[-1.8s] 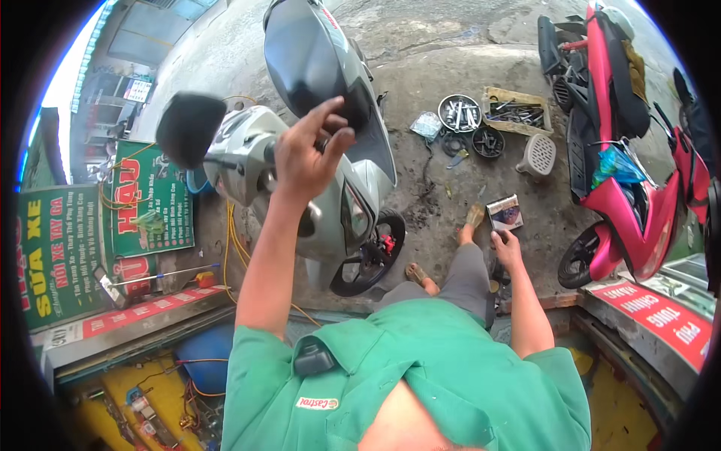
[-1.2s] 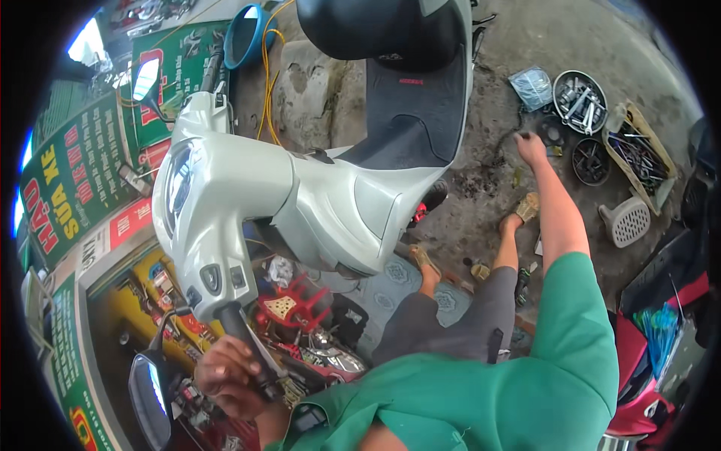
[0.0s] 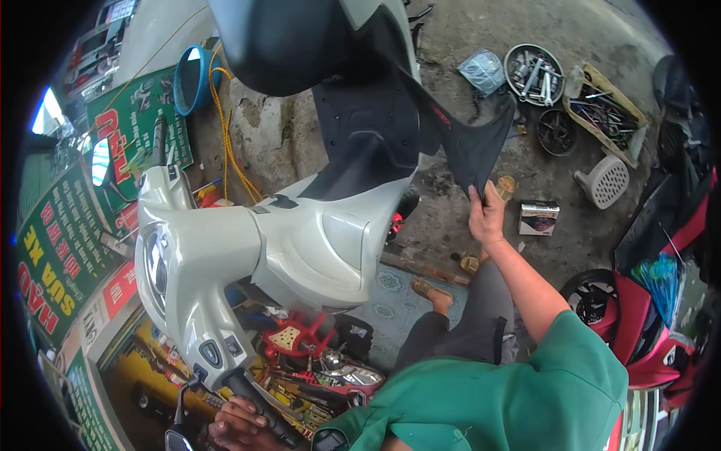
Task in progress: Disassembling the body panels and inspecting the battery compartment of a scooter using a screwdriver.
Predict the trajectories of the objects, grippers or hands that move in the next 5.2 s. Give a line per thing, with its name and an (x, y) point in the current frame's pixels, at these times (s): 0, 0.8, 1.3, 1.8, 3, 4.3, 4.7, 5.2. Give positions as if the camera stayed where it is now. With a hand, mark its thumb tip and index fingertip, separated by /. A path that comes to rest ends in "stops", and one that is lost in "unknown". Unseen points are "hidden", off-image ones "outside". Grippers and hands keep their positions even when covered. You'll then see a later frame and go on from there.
dark rubber floor mat with red logo: (469, 141) (539, 196) (562, 220) (562, 220) (562, 220) hidden hidden hidden
long blue-handled screwdriver: hidden hidden hidden hidden (567, 111) (345, 94) (360, 117) (364, 129)
left hand: (219, 444)/(222, 423) (209, 385)/(208, 362) (253, 367)/(252, 339) (181, 365)/(176, 349) (198, 402)/(235, 418) (330, 435)/(302, 407) (396, 125)/(386, 124) (393, 110)/(389, 110)
right hand: (472, 189)/(471, 173) (561, 245)/(563, 241) (572, 314)/(569, 314) (537, 218)/(538, 218) (565, 115)/(579, 103) (314, 85)/(325, 95) (302, 100)/(317, 110) (313, 111)/(328, 120)

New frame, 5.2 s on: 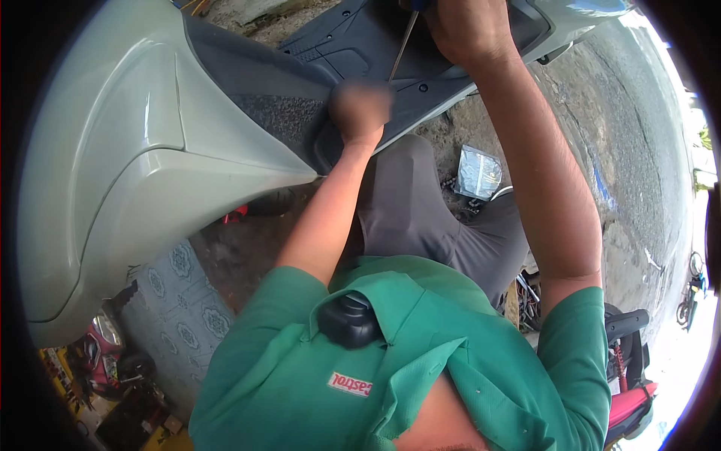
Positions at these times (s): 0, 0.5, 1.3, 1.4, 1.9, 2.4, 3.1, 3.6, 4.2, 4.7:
long blue-handled screwdriver: (409, 28) (408, 26) (369, 42) (368, 35) (398, 27) (376, 14) (385, 13) (407, 23) (412, 33) (464, 65)
left hand: (385, 98)/(381, 93) (384, 96)/(380, 92) (373, 101)/(376, 91) (372, 101)/(375, 90) (398, 65)/(402, 48) (385, 50)/(379, 48) (390, 70)/(381, 62) (382, 96)/(376, 83) stops
right hand: outside outside outside outside outside (373, 23)/(376, 23) (371, 38)/(375, 36) (388, 34)/(387, 30) (403, 34)/(384, 40) (453, 52)/(428, 58)

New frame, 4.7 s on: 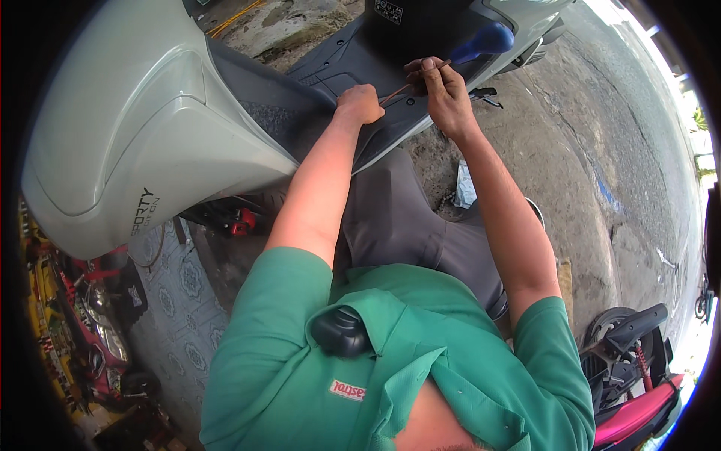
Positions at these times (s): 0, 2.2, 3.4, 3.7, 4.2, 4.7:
long blue-handled screwdriver: (437, 70) (529, 195) (525, 188) (528, 189) (493, 50) (337, 31)
left hand: (376, 110)/(368, 101) (372, 111)/(363, 103) (351, 132)/(342, 133) (336, 134)/(333, 131) (390, 111)/(368, 91) (421, 124)/(385, 90)
right hand: (425, 59)/(407, 68) (542, 193)/(529, 183) (543, 191)/(528, 181) (545, 188)/(529, 179) (470, 44)/(449, 46) (327, 7)/(336, 12)

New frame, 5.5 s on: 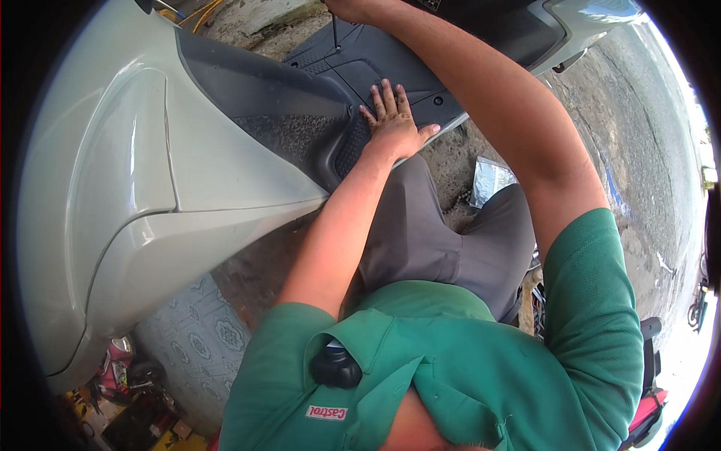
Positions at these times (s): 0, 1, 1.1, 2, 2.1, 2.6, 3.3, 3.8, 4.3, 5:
long blue-handled screwdriver: (335, 25) (337, 24) (336, 24) (336, 23) (336, 23) (329, 22) outside outside outside outside

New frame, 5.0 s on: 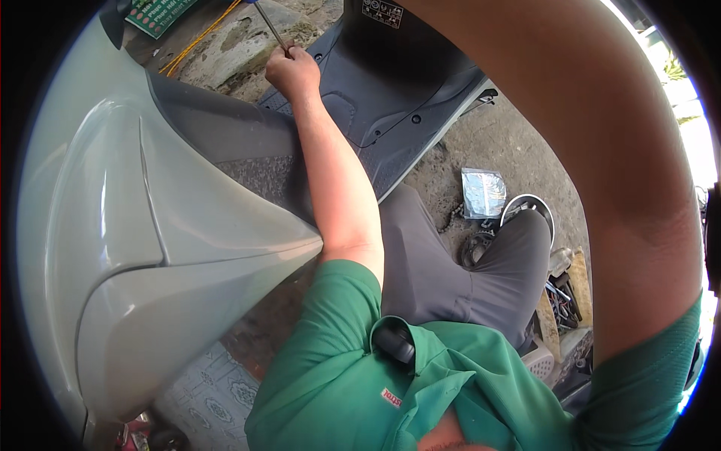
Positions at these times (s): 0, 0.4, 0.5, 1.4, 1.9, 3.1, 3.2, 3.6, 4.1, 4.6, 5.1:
long blue-handled screwdriver: (265, 18) (267, 20) (247, 27) (260, 9) (306, 5) (536, 213) (538, 210) (502, 192) (483, 194) (452, 168) (446, 191)
left hand: (297, 45)/(292, 48) (289, 47)/(288, 50) (284, 50)/(282, 53) (315, 80)/(296, 77) (309, 88)/(300, 87) (299, 39)/(302, 19) (283, 56)/(279, 47) (351, 172)/(336, 186) (375, 162)/(367, 172) (379, 135)/(393, 133) (391, 141)/(399, 147)
right hand: outside (242, 49)/(253, 33) (240, 55)/(248, 45) (253, 19)/(265, 10) (295, 18)/(292, 15) (543, 212)/(533, 199) (546, 210)/(530, 197) (501, 166)/(472, 172) (472, 163)/(445, 181) (402, 165)/(391, 155) (478, 235)/(466, 196)

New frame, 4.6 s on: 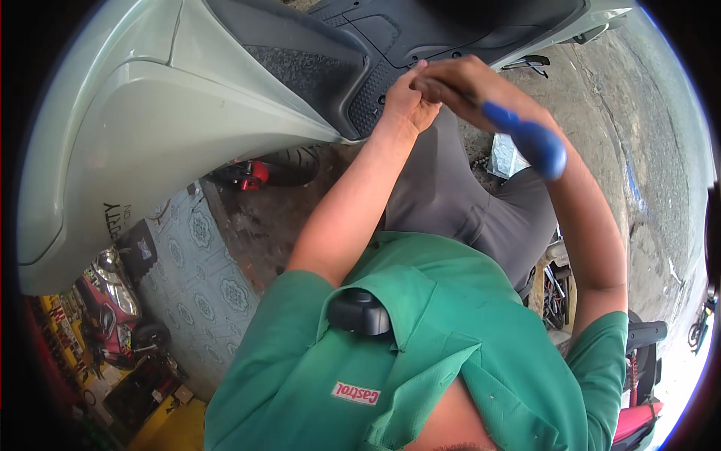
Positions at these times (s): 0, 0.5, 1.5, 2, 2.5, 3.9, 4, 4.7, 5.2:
long blue-handled screwdriver: (479, 106) (468, 127) (450, 105) (440, 107) (517, 103) (606, 184) (597, 174) (489, 17) outside
dark plastic battery cover panel: (394, 29) (394, 29) (397, 23) (403, 16) outside (497, 107) (489, 104) stops
left hand: (414, 61)/(430, 61) (426, 69)/(433, 76) (392, 51)/(397, 68) (398, 42)/(397, 59) outside/(364, 17) (486, 128)/(478, 135) (495, 140)/(484, 140) (420, 42)/(419, 38) (447, 48)/(396, 28)
right hand: (422, 82)/(417, 75) (488, 175)/(486, 136) (476, 145)/(465, 115) (454, 139)/(448, 112) (528, 169)/(535, 142) (570, 219)/(574, 214) (567, 216)/(573, 209) outside outside

